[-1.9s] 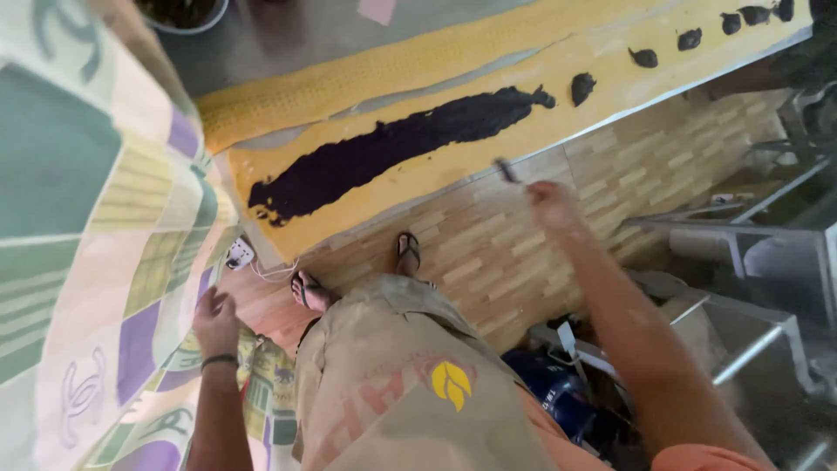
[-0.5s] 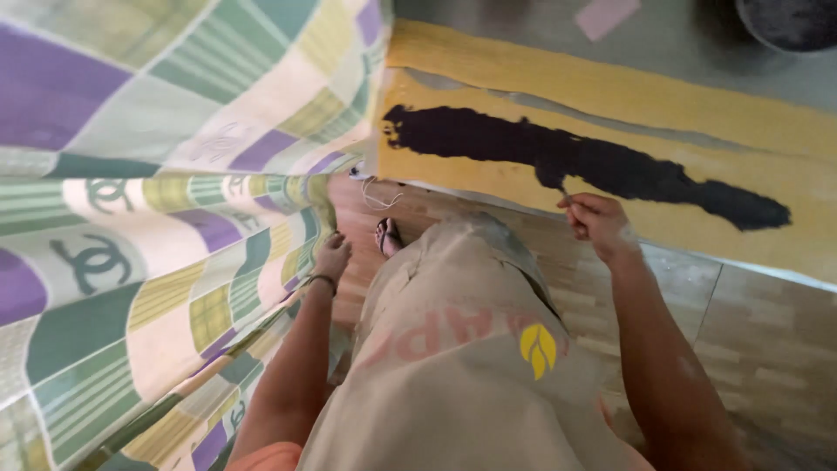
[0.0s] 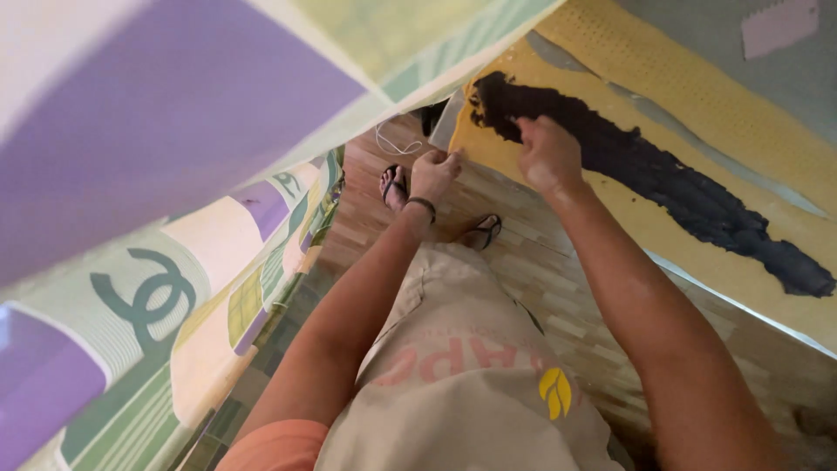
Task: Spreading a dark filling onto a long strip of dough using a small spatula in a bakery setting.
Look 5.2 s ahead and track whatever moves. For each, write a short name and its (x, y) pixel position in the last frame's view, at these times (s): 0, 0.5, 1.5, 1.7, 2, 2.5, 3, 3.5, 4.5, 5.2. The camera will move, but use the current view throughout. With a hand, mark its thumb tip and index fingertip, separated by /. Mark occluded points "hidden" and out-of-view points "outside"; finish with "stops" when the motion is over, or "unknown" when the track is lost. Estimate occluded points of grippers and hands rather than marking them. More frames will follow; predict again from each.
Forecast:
small metal spatula: (505, 115) (531, 86) (518, 74) (527, 68) (537, 68) (590, 97) (500, 92) (555, 124) (648, 193) (639, 193)
left hand: (461, 154)/(454, 158) (464, 146)/(457, 160) (464, 147)/(454, 160) (463, 146)/(451, 161) (464, 145)/(450, 159) (465, 152)/(457, 158) (458, 158)/(455, 160) (458, 157)/(455, 158) (395, 173)/(389, 171) (390, 203)/(383, 199)
right hand: (527, 139)/(522, 130) (556, 113)/(546, 93) (540, 95)/(538, 77) (543, 93)/(540, 71) (561, 102)/(556, 76) (601, 140)/(597, 141) (500, 123)/(502, 113) (554, 163)/(554, 153) (638, 227)/(635, 214) (620, 228)/(617, 218)

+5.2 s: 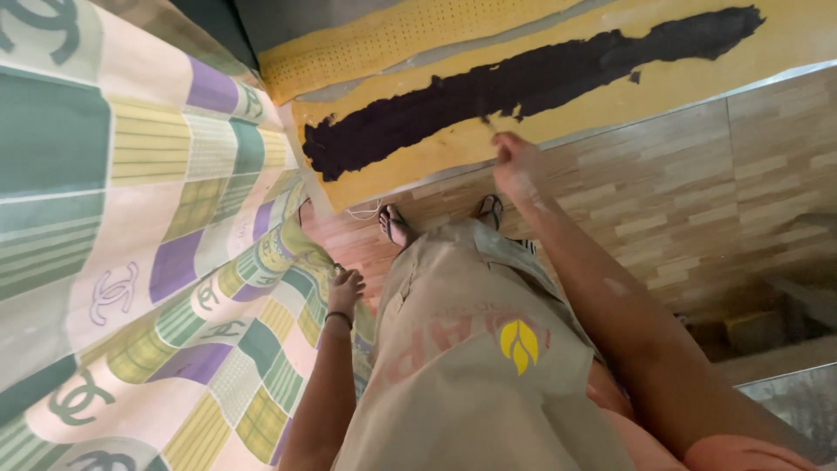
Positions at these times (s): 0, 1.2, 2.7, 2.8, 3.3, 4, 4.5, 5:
small metal spatula: (487, 118) (479, 128) (594, 80) (538, 103) (613, 63) (602, 83) (717, 71) (678, 81)
left hand: (356, 270)/(353, 270) (287, 262)/(287, 262) (334, 256)/(330, 257) (338, 255)/(334, 256) (361, 237)/(355, 238) (374, 242)/(369, 243) (374, 243)/(370, 242) (365, 228)/(359, 229)
right hand: (499, 154)/(493, 148) (488, 168)/(489, 154) (596, 121)/(590, 127) (559, 142)/(554, 145) (630, 100)/(619, 107) (620, 127)/(608, 119) (707, 102)/(701, 101) (675, 115)/(674, 118)

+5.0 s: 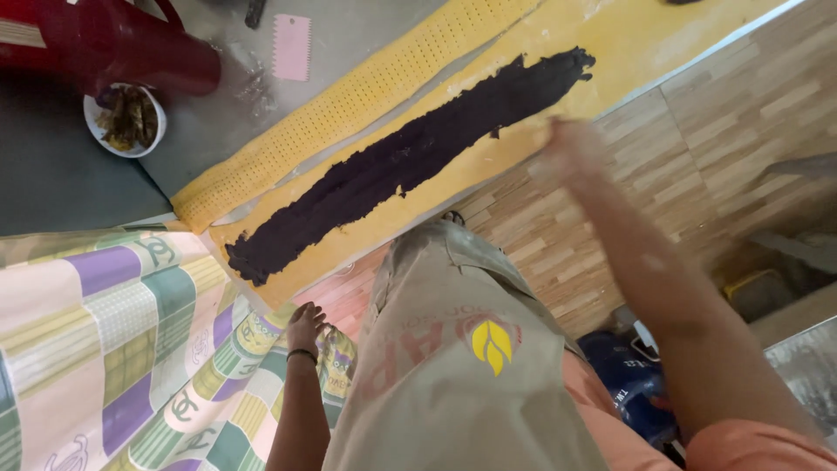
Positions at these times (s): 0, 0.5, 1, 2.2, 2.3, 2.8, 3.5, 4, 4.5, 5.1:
small metal spatula: (541, 109) (428, 196) (456, 159) (546, 99) (505, 119) (479, 135) (493, 100) (472, 135) outside (682, 16)
left hand: (313, 302)/(310, 302) (313, 303)/(311, 304) (301, 311)/(304, 311) (368, 294)/(364, 294) (372, 301)/(368, 301) (360, 296)/(358, 297) (333, 299)/(335, 295) (335, 293)/(341, 285) (329, 302)/(331, 302) (412, 267)/(406, 267)
right hand: (549, 141)/(551, 141) (455, 214)/(453, 211) (482, 182)/(487, 182) (583, 124)/(587, 120) (549, 146)/(555, 133) (517, 172)/(515, 174) (522, 131)/(514, 130) (502, 156)/(499, 151) (706, 43)/(701, 44) (701, 49)/(695, 55)

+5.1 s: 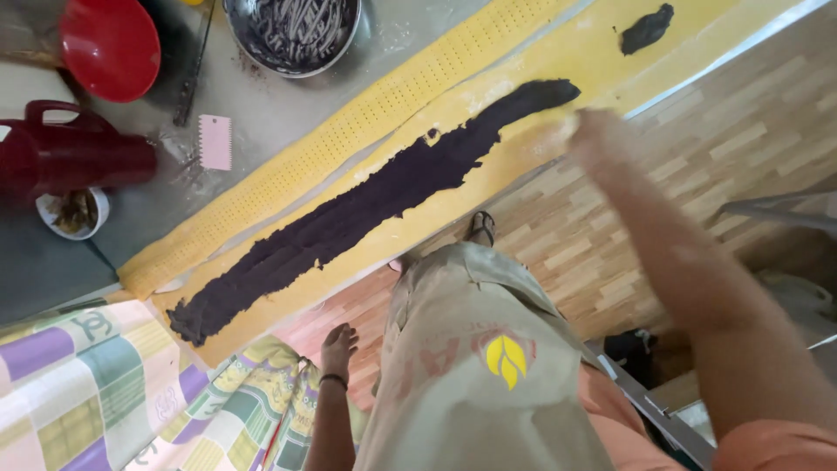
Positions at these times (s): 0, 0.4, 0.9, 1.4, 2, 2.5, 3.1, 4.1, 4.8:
small metal spatula: (560, 113) (444, 188) (494, 170) (537, 149) (514, 162) (473, 170) (535, 116) (501, 143) (617, 61)
left hand: (346, 325)/(344, 323) (363, 343)/(359, 342) (328, 322)/(328, 320) (301, 332)/(300, 330) (309, 353)/(307, 353) (341, 344)/(339, 341) (348, 350)/(347, 350) (334, 340)/(333, 340) (364, 334)/(365, 333)
right hand: (577, 142)/(577, 145) (471, 215)/(469, 210) (527, 189)/(530, 182) (545, 184)/(547, 187) (581, 160)/(581, 158) (490, 192)/(492, 193) (540, 144)/(543, 148) (508, 169)/(510, 158) (639, 96)/(633, 81)

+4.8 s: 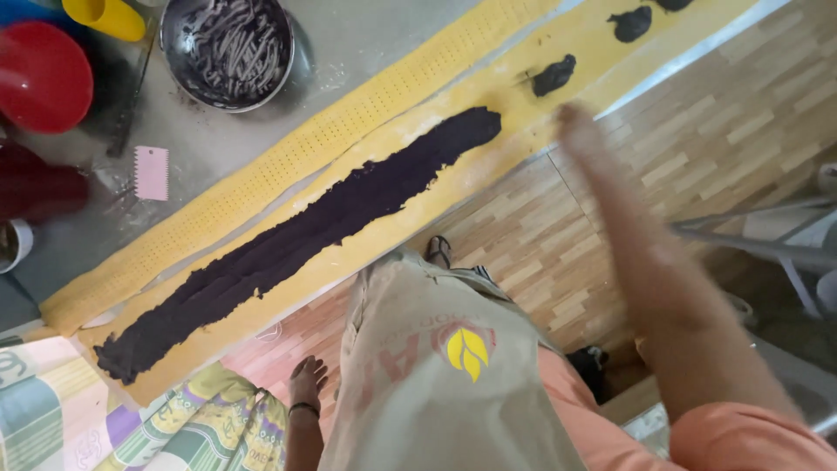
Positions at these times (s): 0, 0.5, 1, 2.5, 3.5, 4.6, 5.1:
small metal spatula: (543, 94) (476, 158) (454, 154) (524, 131) (467, 171) (689, 16) (564, 98)
left hand: (312, 355)/(315, 354) (302, 335)/(303, 336) (297, 322)/(297, 324) (351, 327)/(348, 326) (320, 339)/(320, 340) (354, 338)/(354, 333) (409, 285)/(402, 286)
right hand: (563, 126)/(558, 112) (516, 181)/(509, 183) (481, 178)/(477, 172) (545, 155)/(542, 159) (492, 182)/(486, 184) (715, 56)/(693, 55) (589, 122)/(587, 124)

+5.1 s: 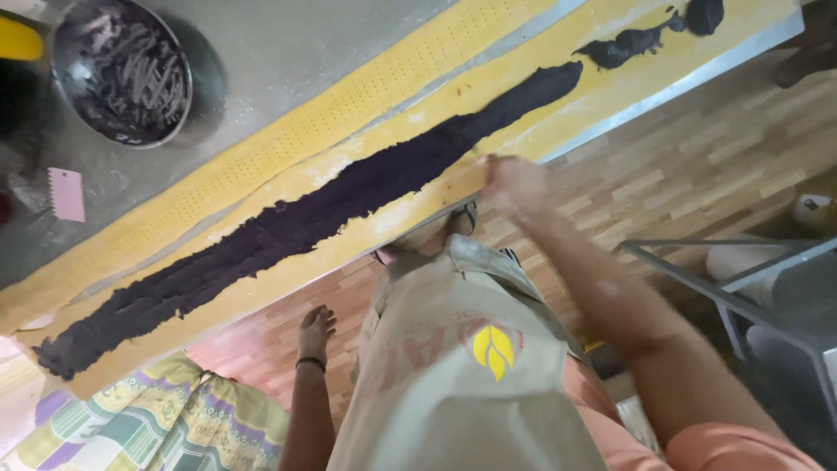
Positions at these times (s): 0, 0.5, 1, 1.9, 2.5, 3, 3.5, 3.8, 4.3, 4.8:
small metal spatula: (471, 148) (488, 121) (530, 100) (546, 120) (480, 157) (557, 118) (371, 206) (534, 115) (592, 82) (533, 124)
left hand: (324, 307)/(322, 305) (311, 323)/(310, 322) (283, 331)/(282, 329) (318, 319)/(314, 317) (329, 325)/(325, 324) (321, 337)/(320, 336) (293, 343)/(295, 340) (291, 358)/(295, 355) (308, 341)/(309, 334) (392, 312)/(387, 310)
right hand: (492, 177)/(493, 176) (503, 146)/(505, 153) (549, 130)/(551, 129) (568, 148)/(563, 146) (498, 182)/(493, 184) (570, 145)/(571, 147) (392, 233)/(400, 230) (540, 156)/(541, 146) (616, 113)/(613, 108) (560, 153)/(556, 145)

